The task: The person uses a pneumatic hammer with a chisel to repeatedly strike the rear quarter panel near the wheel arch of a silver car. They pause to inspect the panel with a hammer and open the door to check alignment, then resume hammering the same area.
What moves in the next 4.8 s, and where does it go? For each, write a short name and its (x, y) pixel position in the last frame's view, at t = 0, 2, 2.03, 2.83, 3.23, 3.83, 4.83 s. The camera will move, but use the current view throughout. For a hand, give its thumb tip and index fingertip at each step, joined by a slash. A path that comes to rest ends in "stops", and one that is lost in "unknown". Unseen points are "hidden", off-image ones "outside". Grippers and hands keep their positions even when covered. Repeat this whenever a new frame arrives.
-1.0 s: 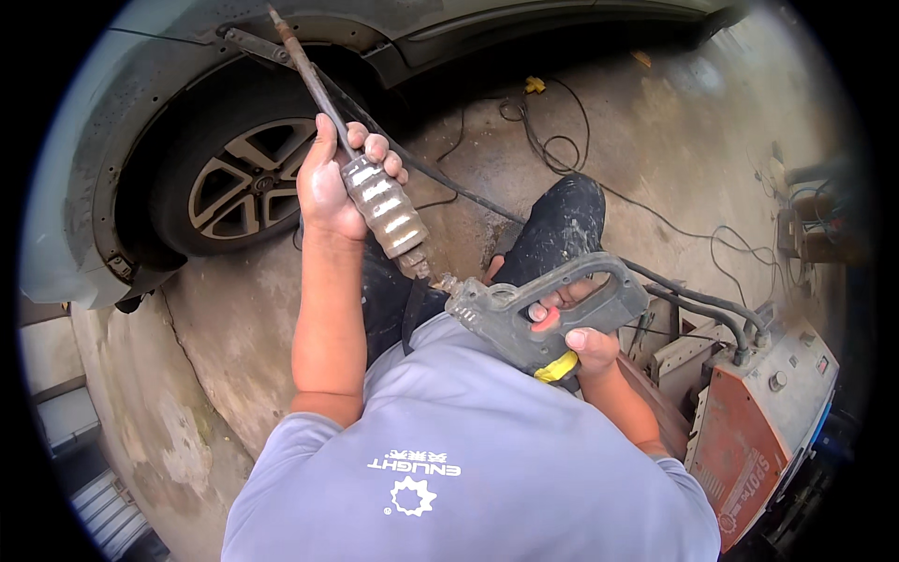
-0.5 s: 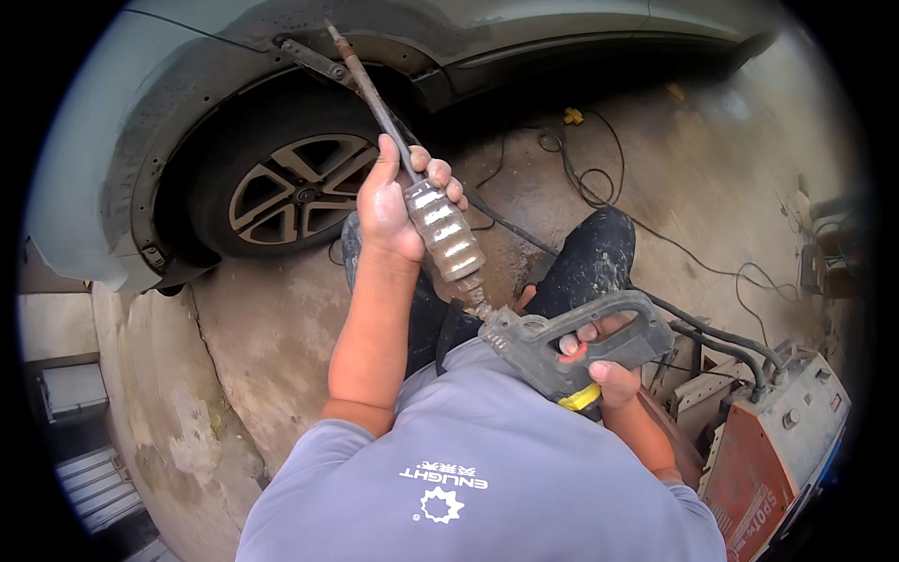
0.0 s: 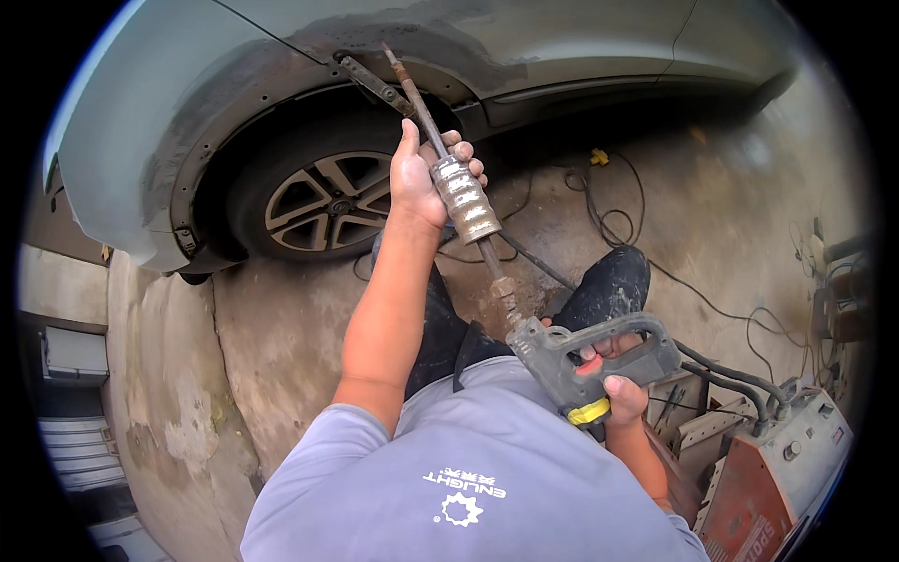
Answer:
slide hammer dent puller with grey pistol grip: (489, 256) (490, 280) (491, 280) (480, 248) (465, 290) (468, 284) (485, 276)
left hand: (405, 123)/(451, 137) (430, 157)/(457, 187) (431, 157)/(457, 187) (417, 137)/(457, 156) (420, 172)/(437, 202) (416, 165)/(442, 198) (424, 158)/(453, 185)

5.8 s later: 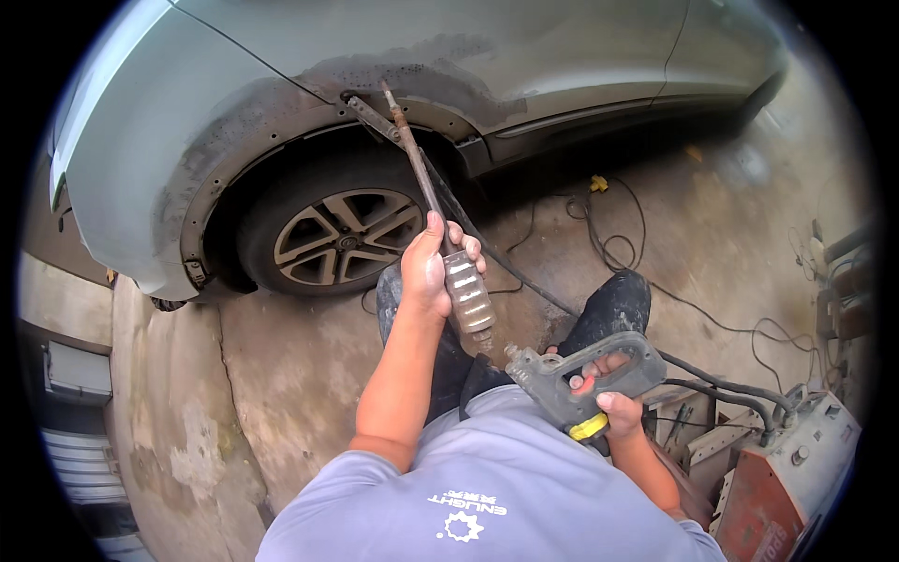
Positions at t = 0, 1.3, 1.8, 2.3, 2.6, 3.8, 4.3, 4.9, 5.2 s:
slide hammer dent puller with grey pistol grip: (476, 320) (492, 312) (489, 283) (474, 326) (479, 320) (487, 309) (484, 291) (464, 321) (474, 316)
left hand: (427, 212)/(451, 239) (437, 199)/(461, 224) (420, 167)/(456, 185) (422, 216)/(447, 245) (429, 209)/(455, 238) (429, 200)/(457, 225) (415, 177)/(451, 198) (411, 209)/(434, 241) (426, 206)/(452, 235)
right hand: (604, 399)/(612, 374) (605, 402)/(621, 380) (606, 406)/(610, 360) (607, 398)/(612, 368) (604, 396)/(611, 372) (602, 404)/(613, 369) (606, 399)/(607, 352) (602, 395)/(610, 364) (606, 396)/(611, 361)

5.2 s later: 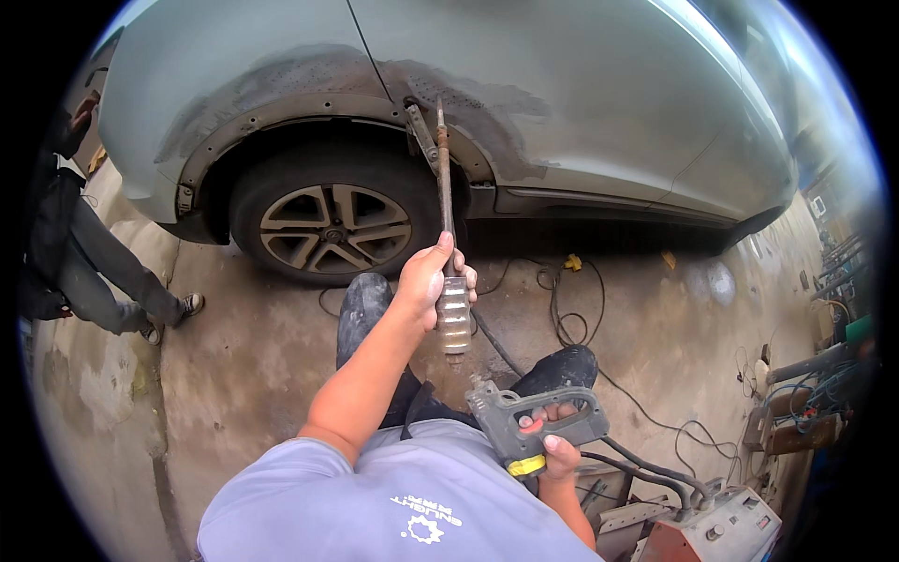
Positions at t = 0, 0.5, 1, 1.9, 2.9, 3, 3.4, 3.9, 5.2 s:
slide hammer dent puller with grey pistol grip: (454, 340) (453, 337) (459, 338) (471, 333) (452, 353) (452, 348) (454, 342) (465, 342) (468, 339)
left hand: (445, 229)/(458, 263) (440, 222)/(453, 257) (443, 224)/(457, 255) (447, 214)/(467, 245) (444, 244)/(452, 276) (441, 239)/(451, 272) (443, 232)/(458, 265) stops

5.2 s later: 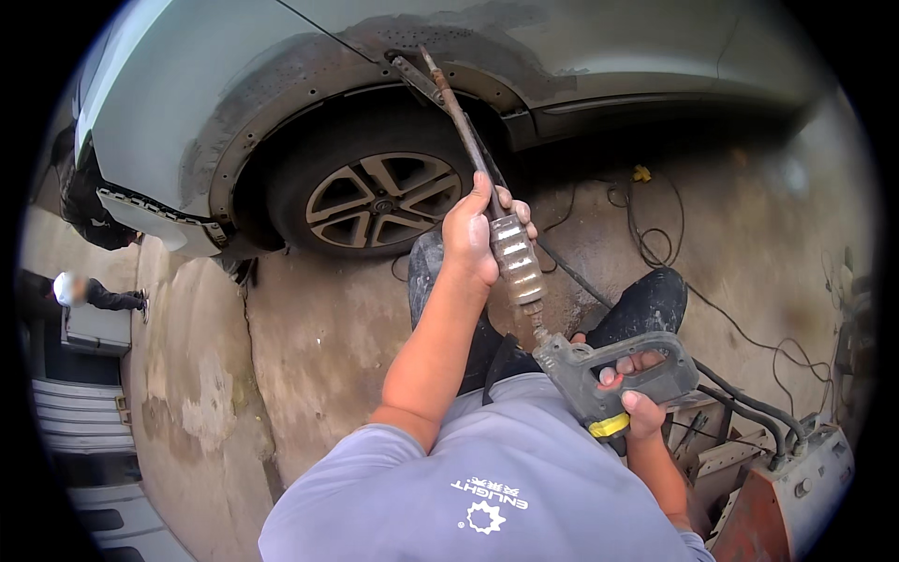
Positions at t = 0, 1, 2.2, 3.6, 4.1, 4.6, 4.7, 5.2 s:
slide hammer dent puller with grey pistol grip: (527, 289) (513, 296) (514, 296) (500, 316) (507, 311) (505, 302) (507, 301) (518, 301)
left hand: (475, 174)/(501, 203) (464, 181)/(488, 213) (466, 175)/(491, 205) (469, 193)/(482, 227) (468, 199)/(491, 230) (462, 188)/(486, 219) (463, 188)/(487, 220) (472, 182)/(496, 212)
right hand: (628, 398)/(643, 367) (626, 393)/(640, 369) (622, 401)/(630, 369) (626, 392)/(643, 375) (626, 393)/(642, 370) (625, 395)/(630, 352) (623, 396)/(627, 349) (620, 398)/(618, 363)

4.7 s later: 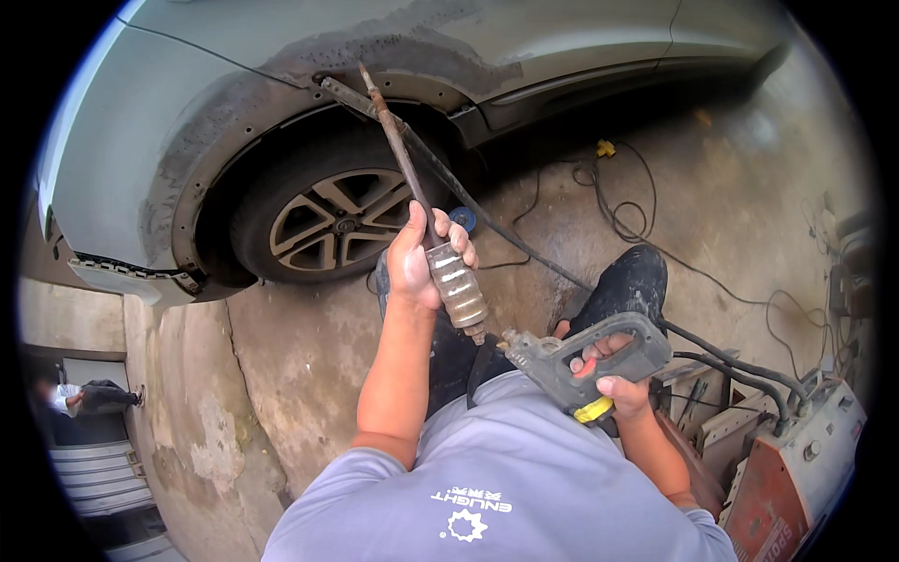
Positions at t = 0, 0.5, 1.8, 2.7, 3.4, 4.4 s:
slide hammer dent puller with grey pistol grip: (468, 312) (470, 306) (483, 307) (483, 301) (503, 291) (502, 287)
left hand: (408, 204)/(437, 231) (416, 197)/(444, 223) (421, 200)/(450, 230) (432, 186)/(458, 218) (441, 181)/(470, 210) (440, 178)/(467, 206)
right hand: (603, 389)/(602, 340) (601, 391)/(594, 356) (614, 378)/(619, 351) (605, 385)/(607, 349) (607, 385)/(605, 345) (614, 380)/(613, 331)

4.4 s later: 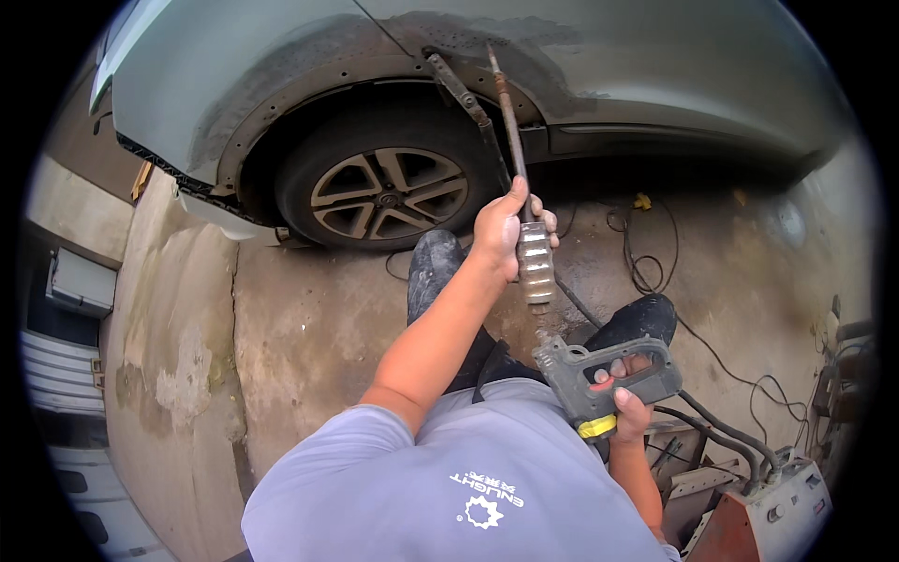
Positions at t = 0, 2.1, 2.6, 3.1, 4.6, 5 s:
slide hammer dent puller with grey pistol grip: (539, 291) (399, 408) (388, 420) hidden hidden hidden
metal ground clamp with black cable: (458, 90) (458, 90) (458, 90) (470, 79) (440, 190) (403, 269)
left hand: (517, 175)/(534, 207) (403, 359)/(399, 357) (449, 176)/(417, 163) (492, 104)/(454, 91) (465, 205)/(423, 192) (413, 251)/(407, 258)
right hand: (625, 397)/(631, 354) (628, 468)/(624, 469) (615, 409)/(608, 408) (621, 402)/(615, 400) (618, 419)/(613, 417) (572, 416)/(571, 420)

